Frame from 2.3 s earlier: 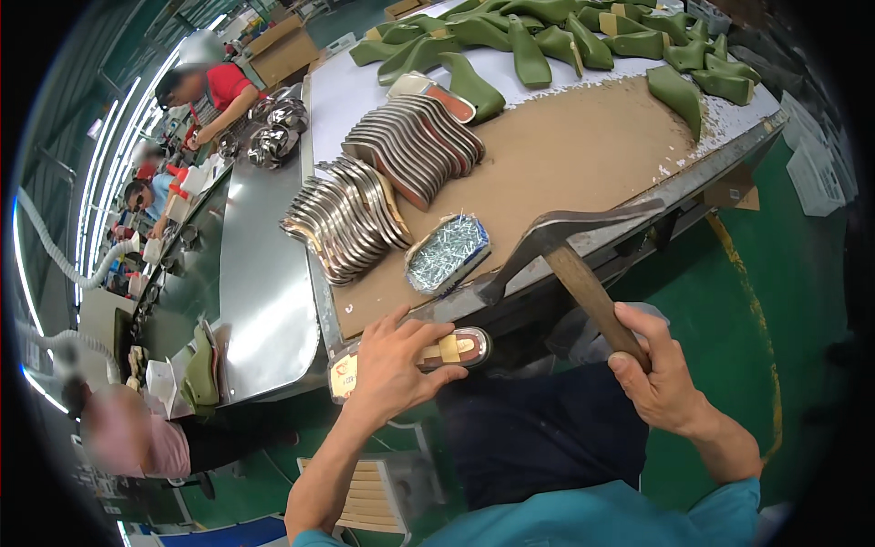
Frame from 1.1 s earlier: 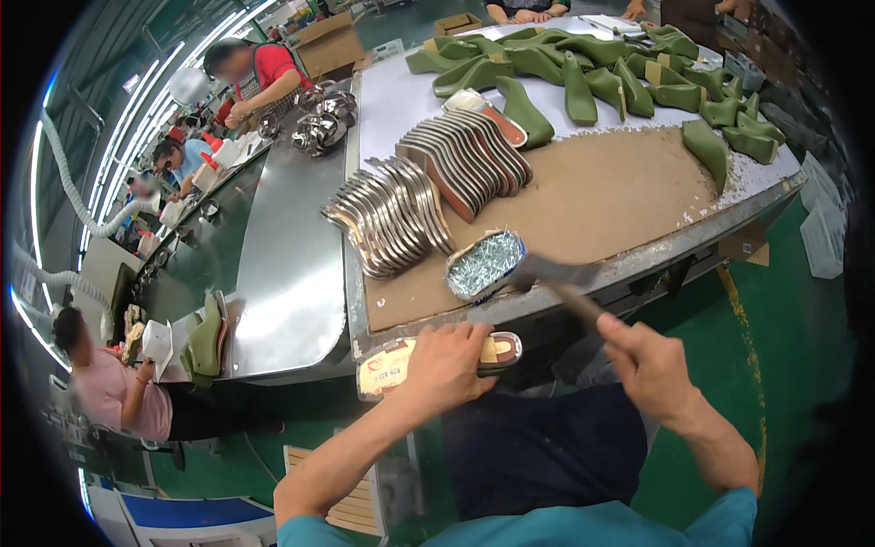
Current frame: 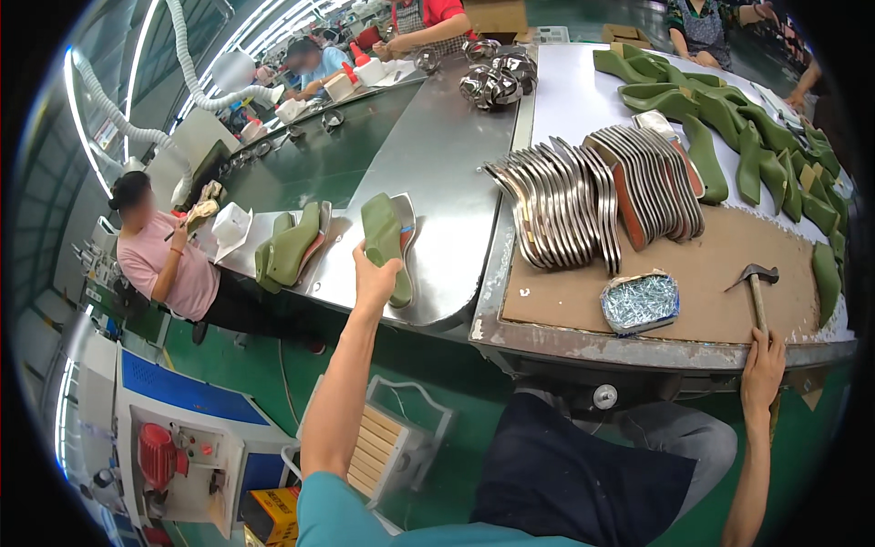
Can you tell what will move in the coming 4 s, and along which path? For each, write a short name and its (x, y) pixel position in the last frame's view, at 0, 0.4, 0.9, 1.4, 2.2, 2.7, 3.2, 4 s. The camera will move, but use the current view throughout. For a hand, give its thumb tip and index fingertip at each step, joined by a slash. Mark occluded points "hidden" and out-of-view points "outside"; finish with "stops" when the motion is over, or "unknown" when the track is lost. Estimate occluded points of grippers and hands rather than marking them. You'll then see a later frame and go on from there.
green shoe last: (384, 239) (394, 240) (399, 237) (333, 238) (337, 231) (348, 231) stops
metallic-edged insole: (407, 232) (411, 232) (419, 226) (349, 237) (358, 235) (345, 246) stops
metallic-edged insole: hidden hidden hidden hidden hidden hidden (574, 193) (559, 134)
green shoe last: (826, 279) (826, 279) (826, 279) (826, 279) (826, 279) (826, 279) (829, 274) (808, 271)
left hand: (398, 262)/(370, 241) (401, 266)/(375, 239) (398, 267)/(377, 233) (337, 256)/(316, 235) (338, 268)/(308, 230) (578, 203)/(570, 187) (609, 207)/(592, 190) (607, 208)/(566, 156)
right hand: (758, 345)/(760, 331) (759, 347)/(762, 331) (758, 347)/(761, 332) (759, 351)/(762, 335) (761, 355)/(764, 339) (747, 357)/(754, 341) (810, 307)/(831, 297) (791, 230)/(804, 210)

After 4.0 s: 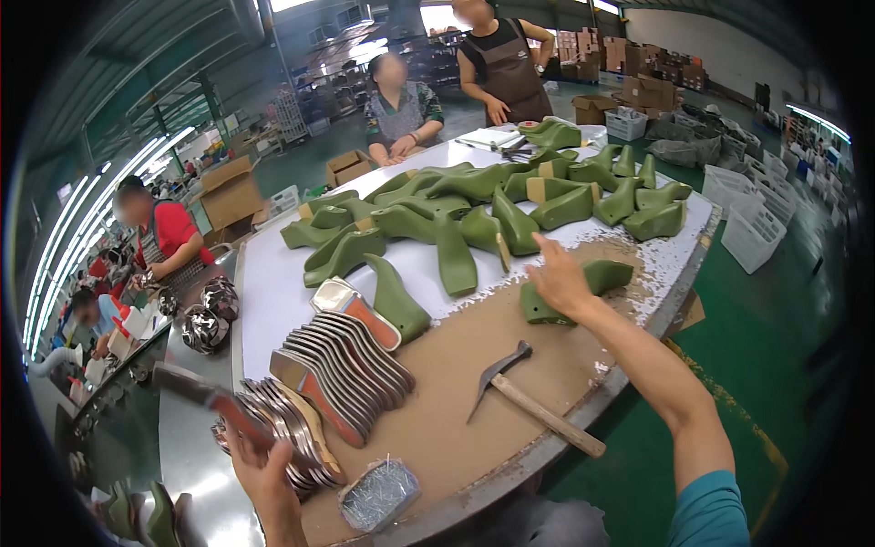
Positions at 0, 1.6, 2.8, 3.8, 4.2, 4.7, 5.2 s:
wooden-handled hammer: (526, 401) (526, 401) (526, 401) (526, 401) (526, 401) (532, 379) (521, 519)
green shoe last: (515, 224) (364, 490) outside stops
metallic-edged insole: (219, 403) (347, 470) outside outside outside stops
left hand: (287, 445)/(243, 409) (319, 509)/(345, 480) outside/(293, 543) (362, 485)/(358, 471) outside/(385, 546) outside outside
right hand: (540, 267)/(544, 235) outside/(458, 541) outside outside outside (575, 411)/(557, 388) outside/(561, 531)

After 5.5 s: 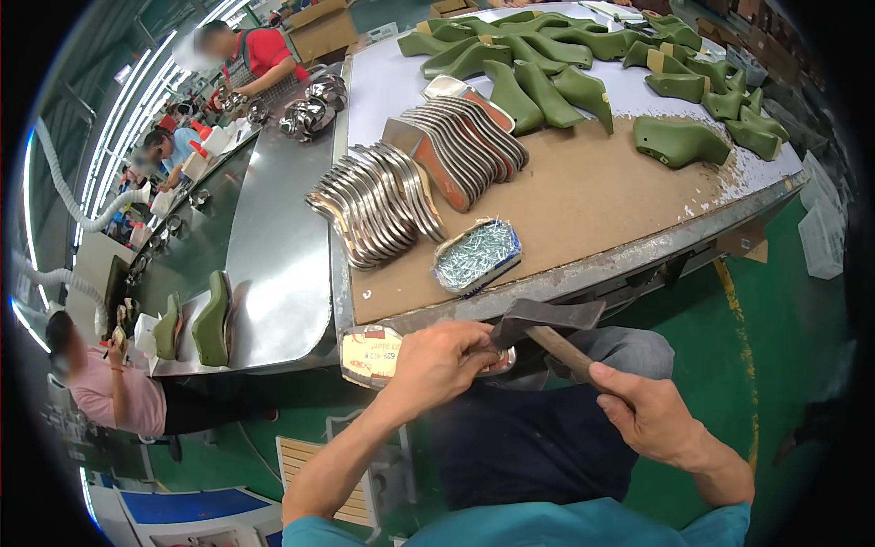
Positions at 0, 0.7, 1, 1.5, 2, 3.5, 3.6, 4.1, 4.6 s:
wooden-handled hammer: (563, 350) (600, 329) (553, 357) (552, 349) (541, 361) (598, 203) (598, 203) (619, 201) (498, 302)
green shoe last: (427, 369) (440, 371) (428, 373) (426, 376) (427, 373) (232, 297) (229, 297) (218, 319) (311, 261)
metallic-edged insole: (396, 356) (429, 355) (393, 354) (389, 358) (389, 356) (251, 290) (247, 292) (238, 302) (340, 228)
left hand: (493, 360)/(488, 344) (474, 380)/(474, 337) (476, 377)/(474, 335) (476, 379)/(469, 338) (470, 379)/(464, 333) (257, 320)/(219, 303) (254, 323)/(216, 305) (224, 305)/(259, 268) (329, 228)/(357, 221)
right hand: (602, 404)/(601, 368) (618, 395)/(634, 354) (594, 404)/(597, 367) (578, 403)/(580, 369) (586, 393)/(574, 368) (623, 263)/(614, 245) (623, 263)/(613, 239) (614, 283)/(619, 242) (511, 366)/(511, 362)

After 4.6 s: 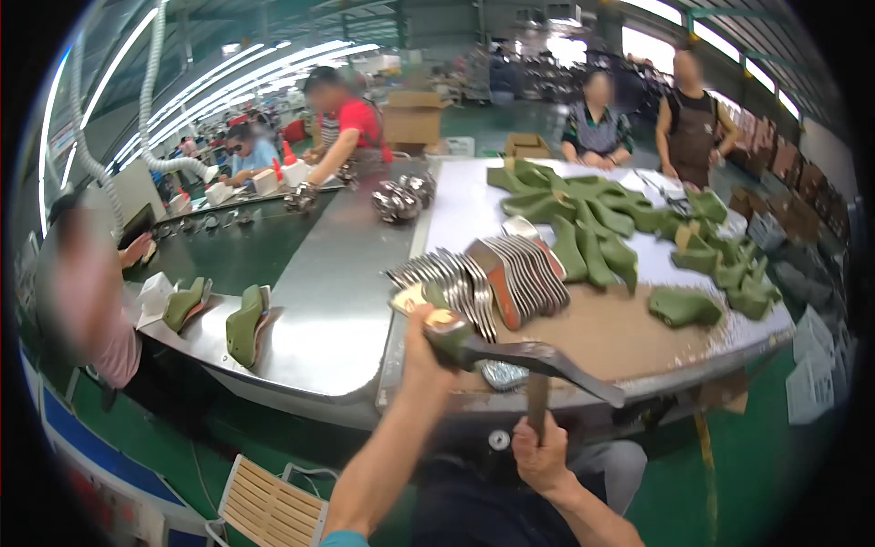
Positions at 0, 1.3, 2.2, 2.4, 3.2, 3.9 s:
wooden-handled hammer: (537, 390) (593, 344) (609, 346) stops
green shoe last: (440, 321) (326, 329) (260, 321) (260, 316) (260, 327) (260, 327)
metallic-edged insole: (427, 309) (340, 315) (287, 328) (288, 314) hidden hidden
green shoe last: (682, 306) (682, 306) (682, 306) (682, 306) (676, 308) (669, 330)
metallic-edged insole: hidden hidden hidden hidden (387, 297) (367, 268)
orange and grey insole: hidden hidden hidden hidden (387, 301) (372, 264)
left hand: (420, 306)/(440, 309) (352, 332)/(314, 314) (264, 351)/(247, 315) (261, 343)/(248, 314) (384, 303)/(384, 292) (375, 280)/(361, 259)
right hand: (539, 433)/(534, 435) (603, 383)/(610, 372) (625, 373)/(630, 353) (620, 376)/(627, 356) (672, 308)/(694, 303) (662, 325)/(684, 296)

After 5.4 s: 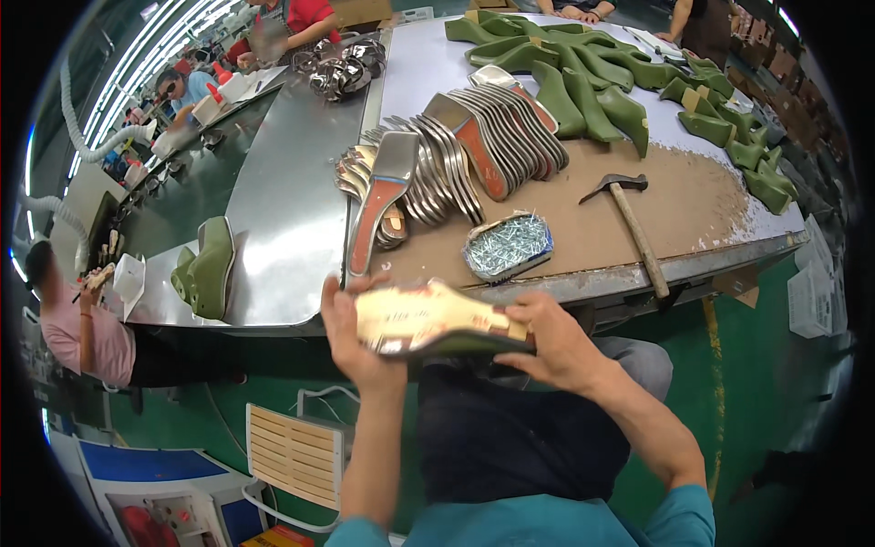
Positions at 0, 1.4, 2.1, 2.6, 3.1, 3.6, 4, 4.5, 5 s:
wooden-handled hammer: (632, 226) (632, 226) (632, 208) (648, 306) (618, 308) (635, 318) (608, 299) (660, 323) (639, 232)
green shoe last: (451, 343) (439, 359) (443, 355) (440, 357) (445, 354) (440, 357) (437, 354) (436, 356) (484, 325)
metallic-edged insole: (435, 316) (440, 341) (412, 339) (407, 341) (469, 339) (463, 339) (400, 341) (400, 342) (472, 316)
left hand: (331, 311)/(333, 273) (489, 266)/(484, 261) (492, 341)/(498, 334) (499, 344)/(502, 336) (488, 365)/(488, 315) (492, 364)/(485, 317) (496, 360)/(485, 316) (496, 361)/(484, 316) (478, 345)/(451, 294)
right hand: (502, 360)/(512, 309) (490, 354)/(477, 331) (649, 254)/(651, 225) (652, 381)/(663, 341) (628, 385)/(644, 335) (651, 387)/(673, 344) (636, 369)/(653, 327) (642, 384)/(659, 367) (663, 281)/(655, 254)

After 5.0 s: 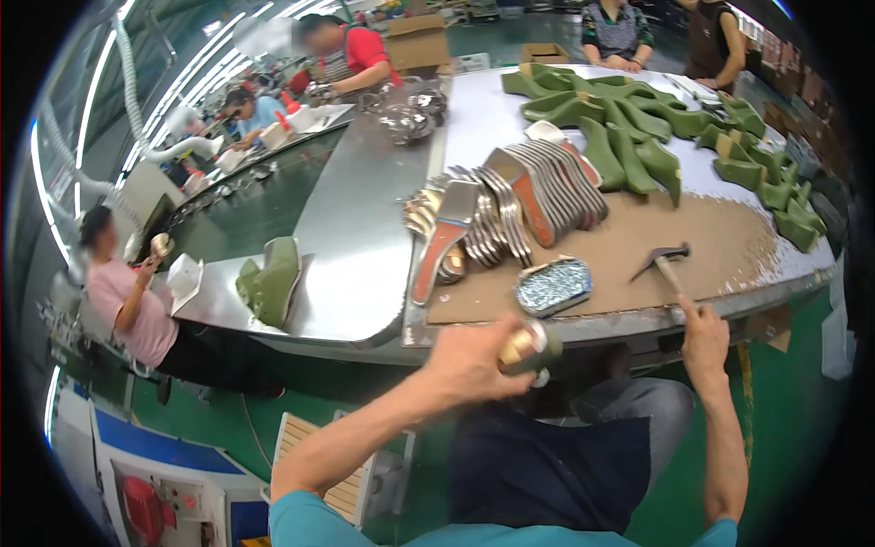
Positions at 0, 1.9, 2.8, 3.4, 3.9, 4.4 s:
wooden-handled hammer: (671, 279) (673, 251) stops
green shoe last: (526, 353) (305, 273) stops
metallic-edged insole: (517, 345) (320, 284) stops
metallic-edged insole: hidden (450, 237) (454, 258) (447, 286) (426, 280) (444, 304)
green shoe last: (602, 156) (602, 156) (602, 156) (602, 156) (582, 147) (645, 176)
green shoe last with tape: (662, 167) (662, 167) (656, 158) (682, 161) stops
left hand: (519, 370)/(500, 325) (467, 274)/(459, 247) (471, 276)/(462, 259) (461, 308)/(458, 296) (451, 311)/(447, 302) (450, 299)/(438, 285)
right hand: (690, 323)/(684, 298) (599, 199)/(600, 202) (634, 186)/(651, 166) (632, 179)/(628, 154) (580, 189)/(582, 158) (651, 214)/(629, 208)

